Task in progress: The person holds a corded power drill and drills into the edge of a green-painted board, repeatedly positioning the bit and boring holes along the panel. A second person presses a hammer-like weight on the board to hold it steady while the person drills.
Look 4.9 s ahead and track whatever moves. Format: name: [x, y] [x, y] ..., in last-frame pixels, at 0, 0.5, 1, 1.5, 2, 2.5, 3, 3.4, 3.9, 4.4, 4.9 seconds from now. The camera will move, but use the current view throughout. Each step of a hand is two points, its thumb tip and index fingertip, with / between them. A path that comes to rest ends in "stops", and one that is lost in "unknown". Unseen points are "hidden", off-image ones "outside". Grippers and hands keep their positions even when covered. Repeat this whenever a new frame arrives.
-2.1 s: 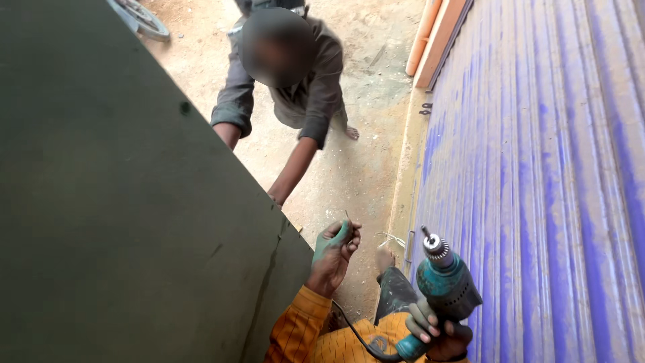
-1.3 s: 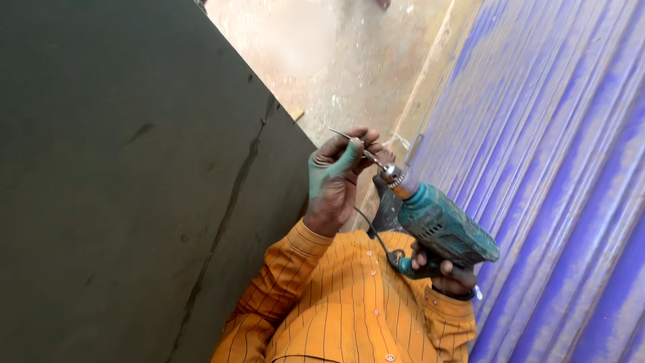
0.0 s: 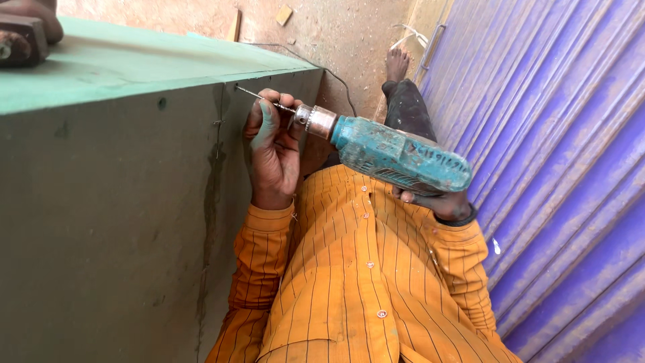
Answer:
teal corded power drill: [395, 155] [391, 162] [395, 159] [403, 152] [404, 154] [392, 174] [400, 169] [397, 169] [398, 166] [391, 172] [423, 148]
thin metal screw: [249, 93] [245, 108] [248, 129] [251, 134] [248, 133] [245, 132] [249, 130] [246, 130] [246, 131] [244, 133] [237, 125]
left hand: [264, 106]/[275, 95] [254, 104]/[294, 132] [253, 113]/[288, 152] [251, 115]/[291, 149] [245, 105]/[278, 114] [248, 140]/[268, 141] [261, 143]/[277, 143] [260, 141]/[273, 146] [263, 143]/[272, 147] [257, 144]/[268, 148] [244, 136]/[261, 133]
right hand: [400, 196]/[402, 167] [405, 215]/[392, 141] [412, 208]/[391, 133] [438, 192]/[397, 125] [428, 206]/[397, 131] [408, 219]/[384, 148] [415, 219]/[390, 144] [414, 217]/[387, 148] [415, 217]/[386, 145] [412, 219]/[382, 146] [422, 215]/[389, 143]

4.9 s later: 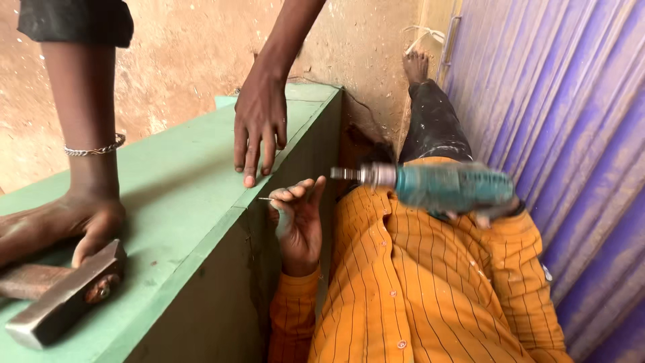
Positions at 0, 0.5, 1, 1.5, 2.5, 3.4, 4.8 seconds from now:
teal corded power drill: [445, 187] [418, 219] [410, 217] [408, 218] [411, 210] [416, 221] [408, 166]
left hand: [275, 206]/[289, 200] [272, 205]/[284, 198] [274, 208]/[286, 200] [275, 212]/[287, 205] [282, 202]/[293, 195] [281, 209]/[297, 205] [313, 188]/[298, 162]
right hand: [455, 256]/[410, 185] [457, 263]/[409, 196] [453, 266]/[406, 195] [452, 270]/[404, 195] [445, 259]/[402, 185] [444, 269]/[406, 190] [448, 209]/[395, 141]

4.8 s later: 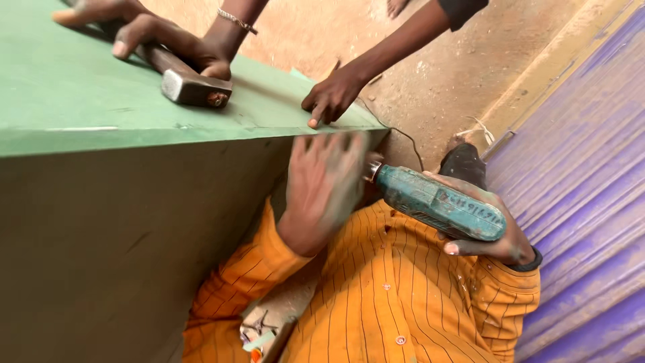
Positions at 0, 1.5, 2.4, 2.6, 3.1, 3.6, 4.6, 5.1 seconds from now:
teal corded power drill: [431, 202] [438, 222] [434, 227] [433, 233] [430, 239] [427, 240] [415, 247] [414, 244]
left hand: [351, 171]/[354, 145] [342, 153]/[358, 163] [323, 172]/[342, 169] [324, 173]/[342, 174] [325, 171]/[344, 174] [316, 168]/[343, 170] [333, 150]/[339, 193] [343, 150]/[338, 194]
right hand: [444, 252]/[432, 178] [451, 273]/[438, 197] [442, 279]/[434, 203] [438, 286]/[432, 209] [433, 286]/[430, 213] [427, 286]/[428, 214] [409, 292]/[419, 221] [406, 290]/[418, 219]

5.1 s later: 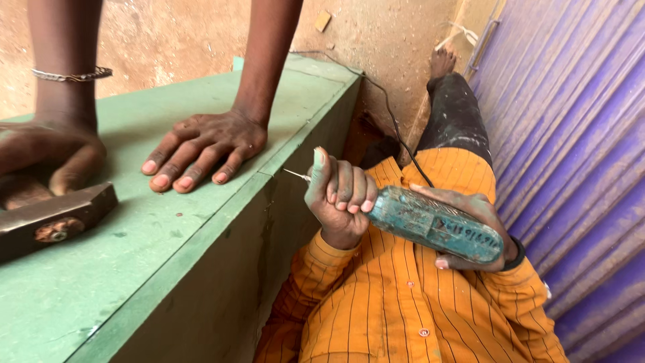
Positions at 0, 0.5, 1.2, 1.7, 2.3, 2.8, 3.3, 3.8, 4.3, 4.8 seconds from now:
left hand: [313, 150]/[327, 198] [322, 152]/[324, 197] [322, 150]/[319, 191] [326, 146]/[321, 188] [322, 160]/[319, 196] [325, 159]/[321, 196] [327, 159]/[322, 197] [329, 159]/[324, 195] [332, 159]/[326, 194] [339, 159]/[329, 192]
right hand: [434, 267]/[420, 188] [429, 265]/[418, 188] [424, 262]/[417, 190] [429, 268]/[417, 189] [438, 265]/[428, 192] [440, 264]/[419, 188] [448, 263]/[424, 187] [446, 264]/[430, 186] [446, 268]/[429, 190] [441, 270]/[430, 192]

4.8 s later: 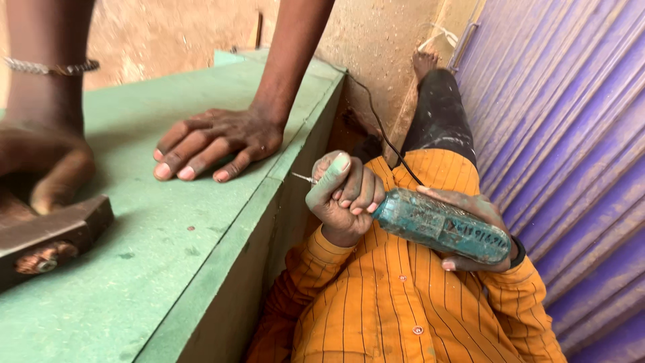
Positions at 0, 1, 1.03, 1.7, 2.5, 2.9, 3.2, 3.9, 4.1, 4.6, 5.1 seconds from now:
teal corded power drill: [433, 223] [427, 222] [427, 222] [437, 223] [428, 225] [428, 223] [432, 218] [446, 219] [450, 219] [446, 215] [450, 220]
left hand: [341, 159]/[331, 193] [348, 153]/[335, 185] [349, 153]/[335, 184] [350, 170]/[350, 196] [353, 160]/[339, 192] [347, 160]/[334, 194] [345, 159]/[331, 198] [358, 168]/[342, 198] [361, 168]/[343, 197] [350, 155]/[341, 192] [340, 149]/[339, 191]
right hand: [443, 268]/[430, 192] [433, 262]/[426, 189] [433, 262]/[427, 189] [439, 265]/[431, 187] [427, 258]/[429, 187] [433, 267]/[423, 190] [444, 264]/[430, 189] [462, 267]/[442, 190] [463, 267]/[443, 192] [478, 260]/[434, 192] [483, 271]/[444, 193]

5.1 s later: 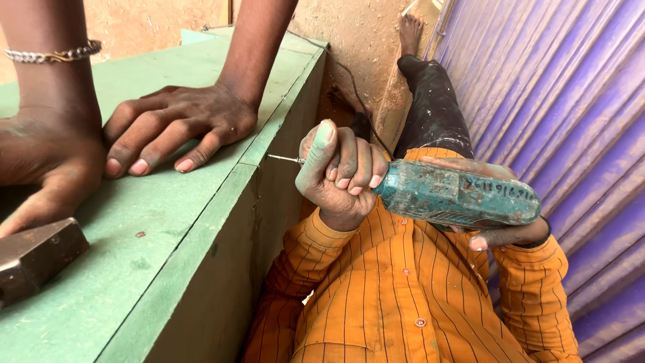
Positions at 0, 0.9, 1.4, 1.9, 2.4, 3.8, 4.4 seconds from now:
teal corded power drill: [448, 193] [435, 191] [426, 197] [426, 203] [422, 206] [417, 198] [415, 196]
left hand: [322, 125]/[325, 173] [316, 129]/[314, 169] [312, 134]/[308, 172] [315, 145]/[314, 168] [314, 144]/[306, 171] [350, 183]/[375, 181] [345, 184]/[372, 180]
right hand: [486, 244]/[439, 165] [452, 243]/[420, 159] [445, 243]/[417, 166] [432, 252]/[415, 173] [430, 252]/[416, 176] [424, 240]/[410, 162] [422, 236]/[412, 160]

